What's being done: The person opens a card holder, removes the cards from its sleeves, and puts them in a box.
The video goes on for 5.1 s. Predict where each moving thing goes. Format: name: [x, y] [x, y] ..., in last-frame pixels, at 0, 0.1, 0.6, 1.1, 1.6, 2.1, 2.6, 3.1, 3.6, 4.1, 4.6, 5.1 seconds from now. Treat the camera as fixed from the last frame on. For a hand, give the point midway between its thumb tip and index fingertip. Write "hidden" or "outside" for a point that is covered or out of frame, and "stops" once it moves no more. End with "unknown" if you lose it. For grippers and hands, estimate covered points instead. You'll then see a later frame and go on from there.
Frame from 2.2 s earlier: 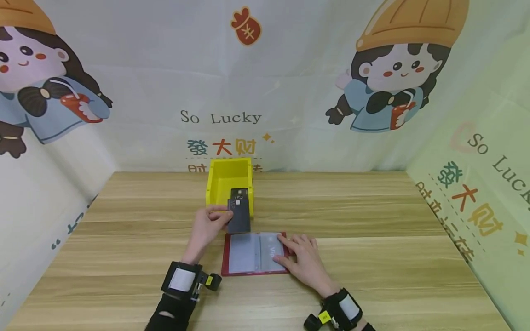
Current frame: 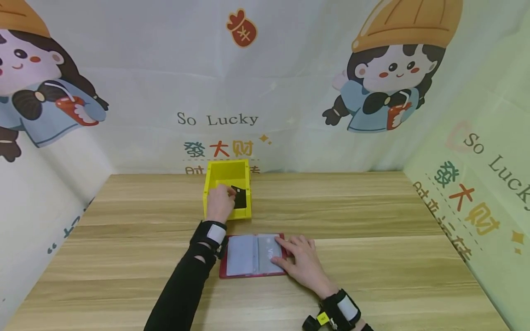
left hand: [232, 192] [233, 194] [233, 201] [235, 195] [248, 231] [251, 245] [251, 245] [251, 245] [251, 245] [251, 242] [250, 241] [248, 229]
right hand: [267, 243] [267, 243] [267, 243] [267, 243] [267, 244] [268, 242] [267, 238] [265, 237] [268, 241] [267, 247] [266, 249] [256, 251]

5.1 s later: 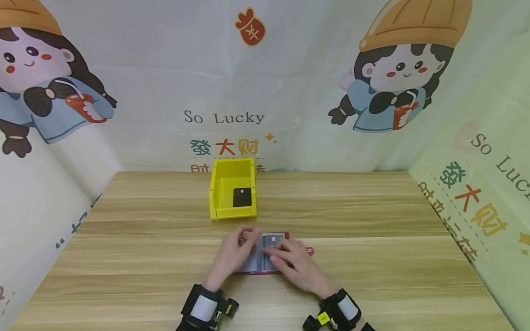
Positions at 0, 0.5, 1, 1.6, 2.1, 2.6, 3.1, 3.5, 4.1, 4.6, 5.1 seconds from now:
left hand: [253, 227] [240, 227] [235, 229] [243, 238] [256, 243] [257, 243] [257, 243] [257, 244] [258, 245] [257, 245] [254, 242]
right hand: [261, 248] [260, 251] [272, 238] stops

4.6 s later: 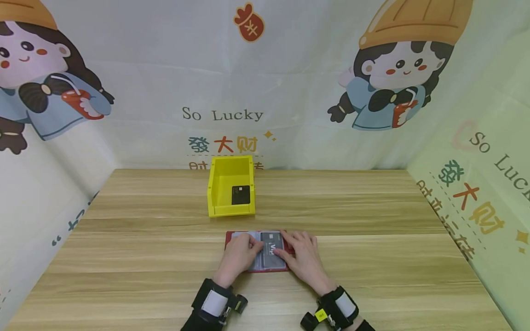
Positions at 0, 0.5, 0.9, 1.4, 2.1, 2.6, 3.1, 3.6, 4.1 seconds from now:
black VIP card: [272, 250] [268, 250] [266, 250] [260, 249] [256, 249] [249, 244] [241, 228] [234, 210] [235, 197]
left hand: [255, 242] [253, 239] [251, 239] [245, 239] [246, 241] [239, 236] [230, 220] [225, 202] [227, 193]

